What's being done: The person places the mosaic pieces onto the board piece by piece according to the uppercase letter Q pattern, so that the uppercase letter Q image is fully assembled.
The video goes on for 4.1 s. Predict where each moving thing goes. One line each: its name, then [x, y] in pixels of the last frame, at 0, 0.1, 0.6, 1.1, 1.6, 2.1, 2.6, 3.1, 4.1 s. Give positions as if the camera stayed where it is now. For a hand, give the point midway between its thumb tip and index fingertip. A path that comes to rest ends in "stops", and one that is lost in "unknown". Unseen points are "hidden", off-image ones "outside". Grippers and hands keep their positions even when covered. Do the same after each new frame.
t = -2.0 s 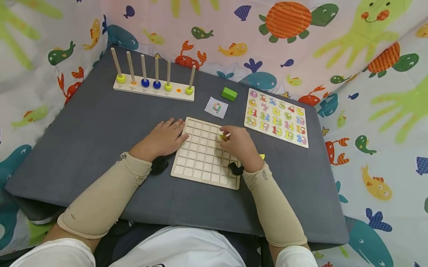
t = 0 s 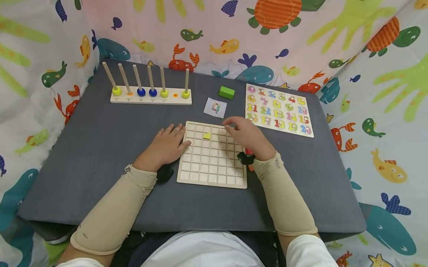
red square tile: [249, 151] [249, 151] [249, 151] [252, 143] [218, 139] [215, 137] stops
yellow quarter-circle tile: [268, 152] [268, 152] [268, 152] [268, 152] [268, 152] [268, 152] [270, 153] [272, 154] [223, 138]
right hand: [226, 128] [241, 128] [249, 146] [252, 145] [221, 141] [214, 138] [236, 134] [271, 155] [225, 141]

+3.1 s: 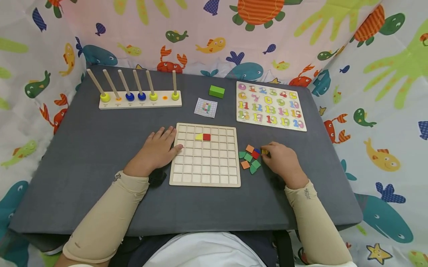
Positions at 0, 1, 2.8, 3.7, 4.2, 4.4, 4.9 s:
yellow quarter-circle tile: [264, 151] [213, 138] hidden [214, 137] stops
orange square tile: [249, 148] hidden hidden [198, 143] stops
right hand: [262, 152] [215, 140] unknown

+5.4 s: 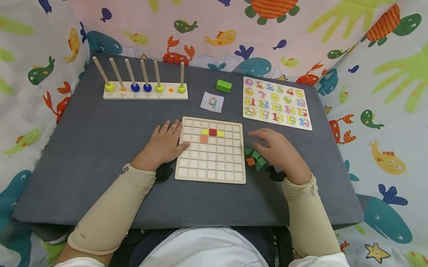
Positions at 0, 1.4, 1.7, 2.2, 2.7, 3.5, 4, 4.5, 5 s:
orange square tile: [250, 162] [203, 148] stops
green quarter-circle tile: [248, 151] [248, 151] [248, 151] [248, 151] [248, 151] [248, 152] [248, 153] [247, 152] [212, 151]
right hand: [249, 142] [206, 152] [205, 151] [244, 143] [261, 141] [247, 151] [248, 152] [247, 151] [215, 153]

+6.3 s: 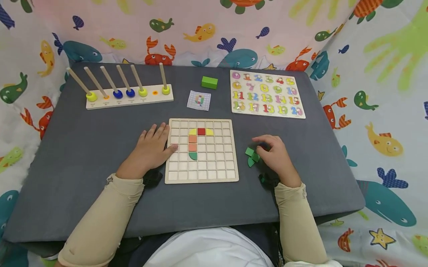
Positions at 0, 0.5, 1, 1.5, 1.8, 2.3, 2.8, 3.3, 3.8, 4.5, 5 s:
green square tile: [249, 152] [250, 151] [249, 151] [241, 147] [213, 145] [209, 140] stops
right hand: [256, 143] [249, 152] [249, 151] [239, 147] [215, 147] [210, 144] [212, 144] [215, 145] [246, 146] [258, 162] [257, 159]

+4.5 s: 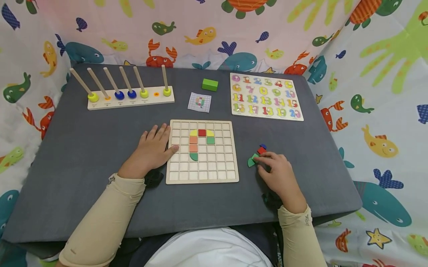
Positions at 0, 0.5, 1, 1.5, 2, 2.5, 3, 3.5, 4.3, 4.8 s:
green square tile: [255, 158] [255, 157] [213, 151] stops
red square tile: [261, 151] [261, 151] [261, 151] [261, 151] [261, 151] [261, 151] [263, 153] [262, 152] [258, 154] [212, 156]
right hand: [258, 162] [256, 159] [217, 154] [215, 151] [245, 149] [262, 153] [262, 154] [263, 151] [258, 153] [215, 157]

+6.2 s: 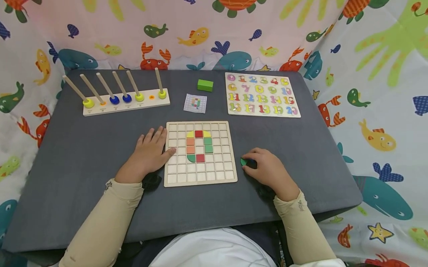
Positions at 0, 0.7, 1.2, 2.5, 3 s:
green quarter-circle tile: [243, 162] [239, 160] [241, 158] [218, 157] [208, 158]
right hand: [244, 163] [239, 160] [240, 158] [221, 158] [211, 160]

